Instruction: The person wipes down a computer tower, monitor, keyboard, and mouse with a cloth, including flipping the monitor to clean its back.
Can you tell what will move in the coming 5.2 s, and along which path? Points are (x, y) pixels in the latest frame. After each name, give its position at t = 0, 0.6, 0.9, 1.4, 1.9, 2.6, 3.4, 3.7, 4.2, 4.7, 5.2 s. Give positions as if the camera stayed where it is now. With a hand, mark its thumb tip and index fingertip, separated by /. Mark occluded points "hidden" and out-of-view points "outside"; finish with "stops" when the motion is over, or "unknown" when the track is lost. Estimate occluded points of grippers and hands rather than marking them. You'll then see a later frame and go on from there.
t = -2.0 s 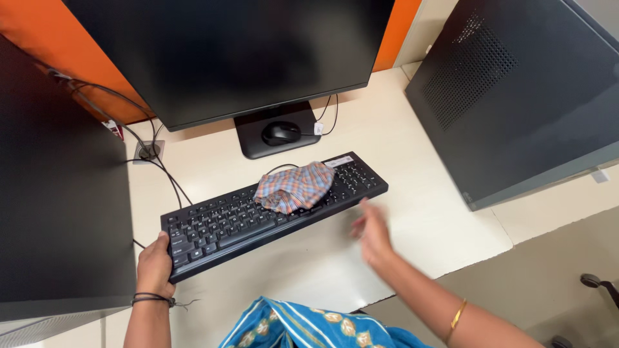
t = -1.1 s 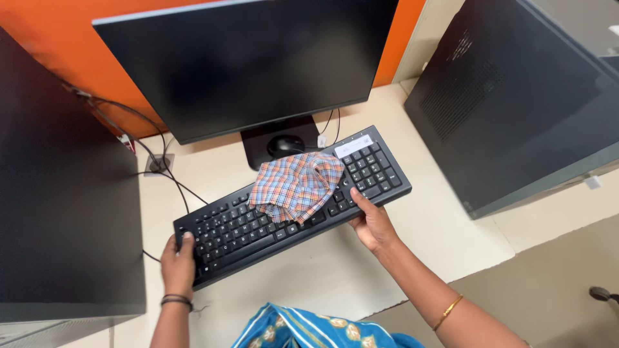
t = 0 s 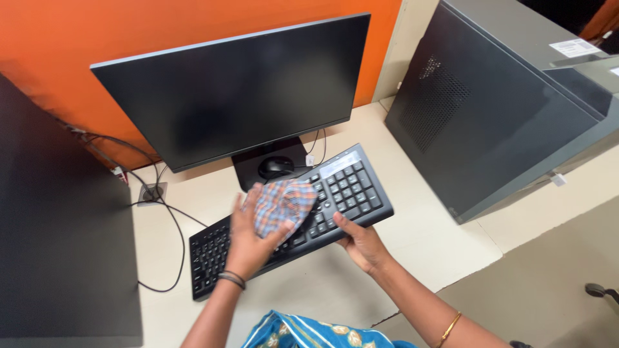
black keyboard: (285, 224) (282, 225) (264, 228) (262, 232) (264, 232) (263, 233) (263, 248) stops
checkered cloth: (283, 206) (324, 227) (332, 184) (348, 202) (290, 194) (320, 213) (250, 237) (258, 234) (266, 217) (357, 129) (357, 151)
left hand: (291, 227)/(258, 188) (322, 263)/(316, 233) (342, 208)/(334, 174) (344, 239)/(340, 217) (279, 215)/(278, 200) (298, 234)/(316, 214) (235, 258)/(242, 233) (245, 259)/(249, 229) (263, 246)/(257, 214) (248, 242)/(223, 205) (264, 223)/(246, 190)
right hand: (336, 217)/(335, 205) (389, 182)/(347, 179) (360, 195)/(334, 185) (376, 194)/(334, 190) (374, 197)/(334, 198) (365, 195)/(333, 196) (352, 213)/(348, 215) (343, 192)/(357, 199) (298, 215)/(303, 208) (376, 118)/(379, 118) (366, 119)/(367, 117)

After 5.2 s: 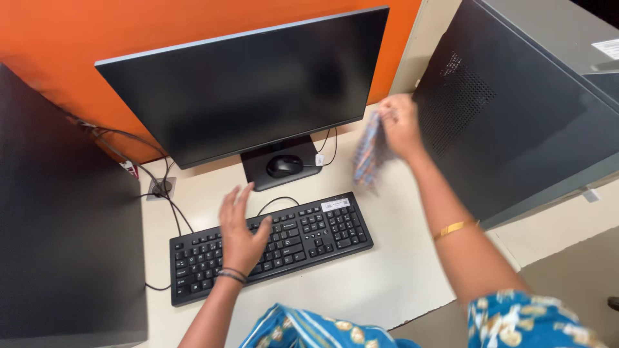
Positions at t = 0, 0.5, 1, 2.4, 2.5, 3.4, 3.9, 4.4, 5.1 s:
checkered cloth: (369, 150) (292, 214) (289, 232) (314, 262) (321, 259) (332, 241) (325, 233) (324, 237) (330, 231)
left hand: (269, 219)/(251, 185) (278, 215)/(278, 195) (274, 207)/(286, 220) (285, 278)/(270, 220) (287, 273)/(272, 219) (282, 276)/(274, 213) (280, 274)/(280, 209) (281, 274)/(283, 208) (282, 272)/(285, 208)
right hand: (381, 111)/(382, 110) (322, 184)/(321, 190) (285, 229)/(289, 222) (317, 257)/(298, 235) (321, 253)/(300, 235) (332, 233)/(314, 216) (320, 224)/(309, 207) (316, 228)/(307, 212) (323, 221)/(317, 208)

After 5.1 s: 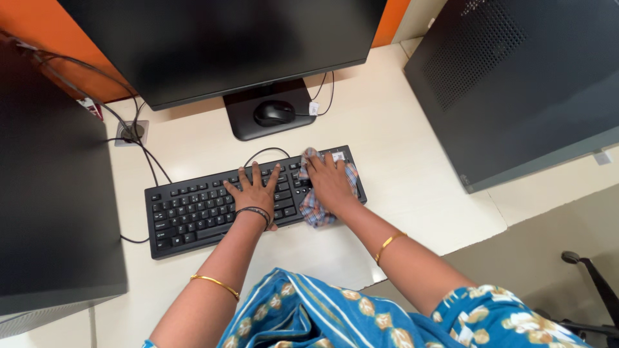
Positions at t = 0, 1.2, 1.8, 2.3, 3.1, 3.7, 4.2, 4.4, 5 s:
checkered cloth: (324, 189) (335, 203) (341, 209) (327, 209) (333, 236) (341, 234) (327, 244) (341, 238) (335, 201)
right hand: (317, 179)/(311, 165) (330, 194)/(318, 176) (338, 182)/(326, 175) (315, 182)/(302, 172) (318, 208)/(308, 205) (326, 202)/(317, 199) (308, 211)/(299, 206) (327, 204)/(317, 200) (328, 167)/(322, 163)

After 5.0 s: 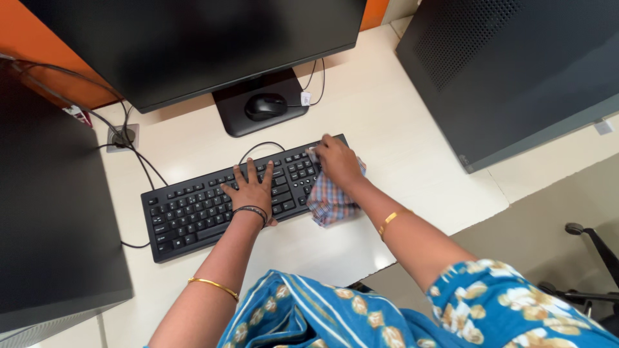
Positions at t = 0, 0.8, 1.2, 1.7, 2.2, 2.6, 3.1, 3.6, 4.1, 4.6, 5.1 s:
checkered cloth: (333, 191) (335, 191) (361, 232) (347, 191) (352, 196) (359, 219) (346, 190) (357, 209) (357, 193) (357, 196) (363, 196)
left hand: (275, 226)/(271, 161) (274, 227)/(269, 160) (277, 227)/(271, 161) (275, 226)/(272, 160) (276, 225)/(272, 159) (276, 226)/(273, 160) (275, 225)/(286, 162) stops
right hand: (324, 157)/(317, 154) (331, 155)/(321, 150) (345, 197)/(337, 188) (340, 154)/(332, 150) (341, 157)/(335, 154) (349, 182)/(344, 175) (343, 150)/(339, 148) (350, 169)/(340, 162) (356, 157)/(343, 152) (355, 159)/(341, 159) (364, 162)/(351, 153)

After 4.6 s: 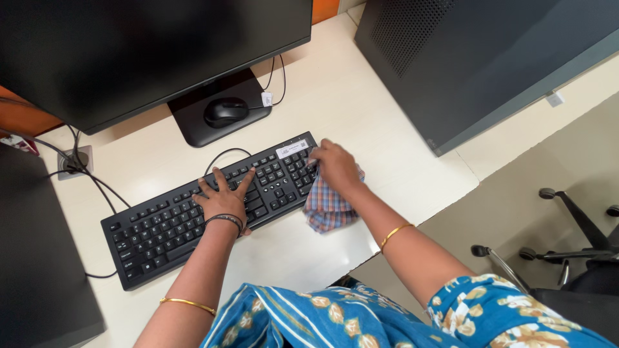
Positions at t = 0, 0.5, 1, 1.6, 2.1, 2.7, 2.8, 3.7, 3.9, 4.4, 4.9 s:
checkered cloth: (331, 196) (336, 195) (336, 201) (335, 211) (338, 210) (346, 217) (344, 217) (340, 216) (343, 223) (305, 213) (265, 218)
right hand: (324, 158)/(311, 160) (334, 161)/(320, 153) (331, 161)/(319, 159) (328, 173)/(314, 170) (332, 171)/(317, 167) (339, 179)/(324, 174) (337, 179)/(324, 173) (328, 177)/(320, 171) (330, 184)/(321, 177) (281, 180)/(271, 176) (236, 194)/(224, 194)

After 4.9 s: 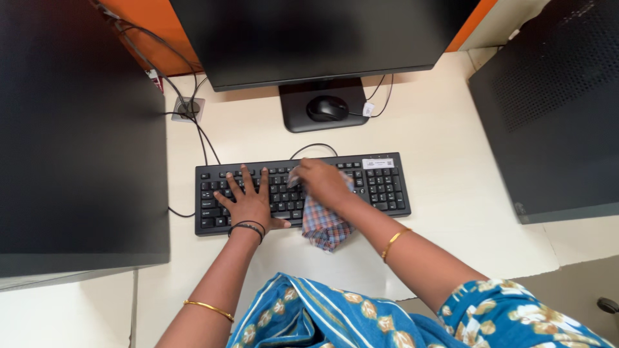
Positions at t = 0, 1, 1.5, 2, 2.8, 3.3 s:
black keyboard: (301, 193) (301, 193) (301, 193) (301, 193) (323, 195) (326, 198)
checkered cloth: (325, 214) (340, 204) (337, 210) (336, 222) (339, 204) (336, 211)
left hand: (289, 230)/(264, 169) (291, 229)/(265, 167) (292, 230)/(266, 168) (257, 224)/(206, 184) (249, 209)/(240, 208) (226, 208)/(232, 198)
right hand: (307, 182)/(296, 177) (327, 166)/(317, 161) (321, 175)/(310, 171) (324, 185)/(313, 179) (329, 163)/(321, 161) (324, 172)/(316, 168)

